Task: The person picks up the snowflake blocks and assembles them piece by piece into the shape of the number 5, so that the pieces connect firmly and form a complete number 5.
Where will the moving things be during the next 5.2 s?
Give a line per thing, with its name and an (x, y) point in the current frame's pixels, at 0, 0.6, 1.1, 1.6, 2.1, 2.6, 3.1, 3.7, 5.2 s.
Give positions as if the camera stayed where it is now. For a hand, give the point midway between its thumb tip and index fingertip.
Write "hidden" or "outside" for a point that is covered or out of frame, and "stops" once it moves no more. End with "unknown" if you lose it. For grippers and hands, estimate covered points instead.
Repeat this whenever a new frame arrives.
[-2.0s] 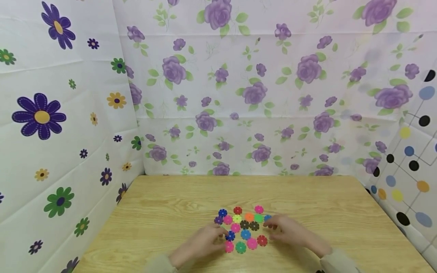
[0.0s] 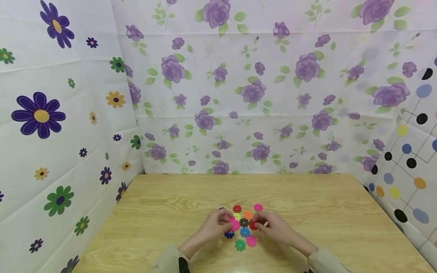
red snowflake block: (253, 225) (249, 225) (247, 225) (247, 224) (247, 226) (244, 225) (243, 226) (243, 225) (243, 222)
right hand: (249, 222) (246, 222) (245, 222) (244, 222) (245, 222) (241, 223) (241, 224) (240, 224) (241, 219)

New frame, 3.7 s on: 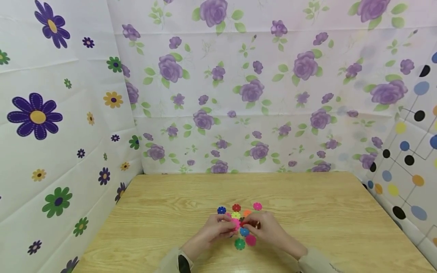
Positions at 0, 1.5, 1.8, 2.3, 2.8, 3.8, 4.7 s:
pink snowflake block: (236, 224) (235, 223) (230, 222) (227, 224) (226, 225) (229, 227) (229, 224)
red snowflake block: (242, 224) (243, 221) (237, 222) (234, 224) (232, 225) (235, 229) (236, 225)
pink snowflake block: (251, 240) (251, 240) (251, 240) (249, 239) (249, 239) (244, 228) (243, 223)
left hand: (233, 220) (234, 219) (229, 222) (225, 224) (225, 226) (227, 228) (230, 220)
right hand: (240, 223) (240, 218) (243, 224) (245, 237) (244, 236) (239, 222) (240, 216)

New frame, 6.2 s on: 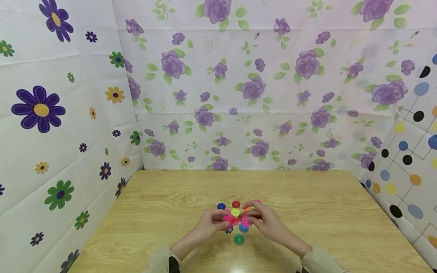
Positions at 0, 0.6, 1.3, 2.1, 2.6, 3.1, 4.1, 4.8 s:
pink snowflake block: (228, 220) (229, 220) (227, 217) (219, 219) (215, 218) (215, 219) (215, 220) (217, 223)
red snowflake block: (235, 221) (237, 221) (234, 221) (228, 219) (223, 218) (222, 218) hidden hidden
pink snowflake block: (245, 221) (244, 221) (242, 220) (236, 221) (233, 220) (232, 220) (232, 219) (235, 221)
green snowflake block: (239, 240) (239, 240) (239, 240) (239, 240) (239, 240) (238, 240) (243, 227) (245, 223)
right hand: (240, 211) (240, 213) (240, 213) (239, 211) (238, 230) (234, 238) (238, 221) (240, 218)

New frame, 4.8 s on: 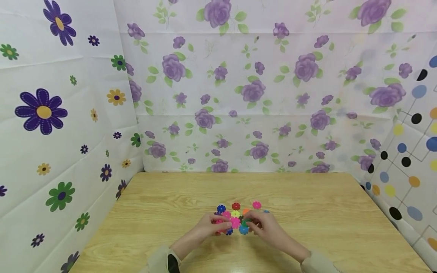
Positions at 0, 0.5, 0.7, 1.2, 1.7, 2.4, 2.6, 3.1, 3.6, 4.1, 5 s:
pink snowflake block: (217, 224) (219, 229) (219, 229) (219, 229) (220, 230) (221, 232) (222, 230) (219, 224) (220, 224) (222, 227) (224, 232)
red snowflake block: hidden hidden hidden hidden hidden (224, 231) (227, 229) (227, 224) (228, 223) (227, 223) (229, 227)
green snowflake block: (244, 224) (243, 221) (245, 221) (245, 220) (244, 222) (245, 221) (244, 221) (243, 221) (243, 222) (242, 218) (238, 213)
left hand: (229, 219) (229, 220) (229, 220) (230, 219) (230, 221) (232, 222) (231, 218) (233, 221) (234, 222) (234, 220) (234, 210)
right hand: (240, 220) (240, 218) (241, 219) (242, 219) (241, 220) (241, 220) (240, 219) (238, 220) (239, 221) (238, 212) (238, 208)

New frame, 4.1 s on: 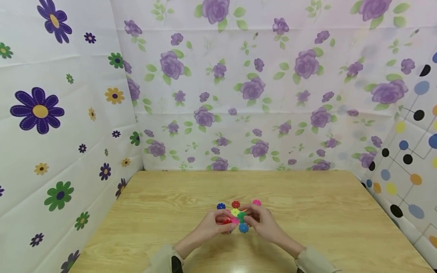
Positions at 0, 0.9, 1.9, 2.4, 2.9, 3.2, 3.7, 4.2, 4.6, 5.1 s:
pink snowflake block: (221, 226) (223, 231) hidden hidden hidden hidden (225, 242) (224, 243) (223, 243) (223, 272)
red snowflake block: (227, 221) (228, 226) (221, 221) (222, 224) (222, 227) (223, 229) (228, 235) (228, 235) (227, 235) (230, 272)
pink snowflake block: (235, 221) (233, 218) (225, 216) (224, 217) (225, 219) (227, 220) (231, 227) stops
green snowflake block: (241, 217) (238, 212) (227, 207) (227, 208) (229, 210) (230, 212) (237, 218) stops
dark brown snowflake block: hidden hidden (252, 219) (251, 218) (252, 220) (250, 217) (243, 210) (241, 210) stops
left hand: (234, 219) (233, 208) (223, 204) (222, 204) (224, 206) (226, 209) (233, 214) (234, 215) (234, 213) (234, 211)
right hand: (238, 211) (238, 207) (248, 215) (247, 217) (247, 217) (245, 213) (238, 203) stops

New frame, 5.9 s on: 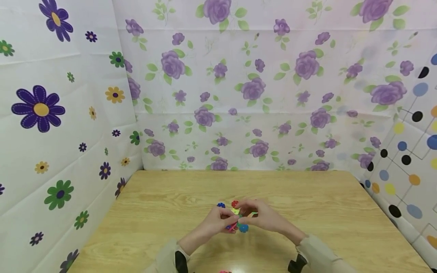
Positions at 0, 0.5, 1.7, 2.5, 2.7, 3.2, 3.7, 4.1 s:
pink snowflake block: (223, 272) (223, 272) (222, 230) (221, 227) (219, 223) (225, 227) (229, 229) (233, 234)
red snowflake block: (229, 272) (229, 272) (230, 229) (229, 226) (227, 223) (232, 223) (236, 222) (236, 224)
pink snowflake block: (233, 226) (231, 226) (237, 222) (235, 220) (234, 220) (240, 220) stops
green snowflake block: (240, 219) (240, 220) hidden hidden hidden hidden (249, 215) (245, 210)
left hand: (237, 216) (232, 213) (230, 221) (227, 217) (228, 214) (226, 223) (229, 223) (231, 230)
right hand: (234, 211) (230, 221) (239, 217) (235, 217) (234, 214) (238, 214) (239, 204) (240, 199)

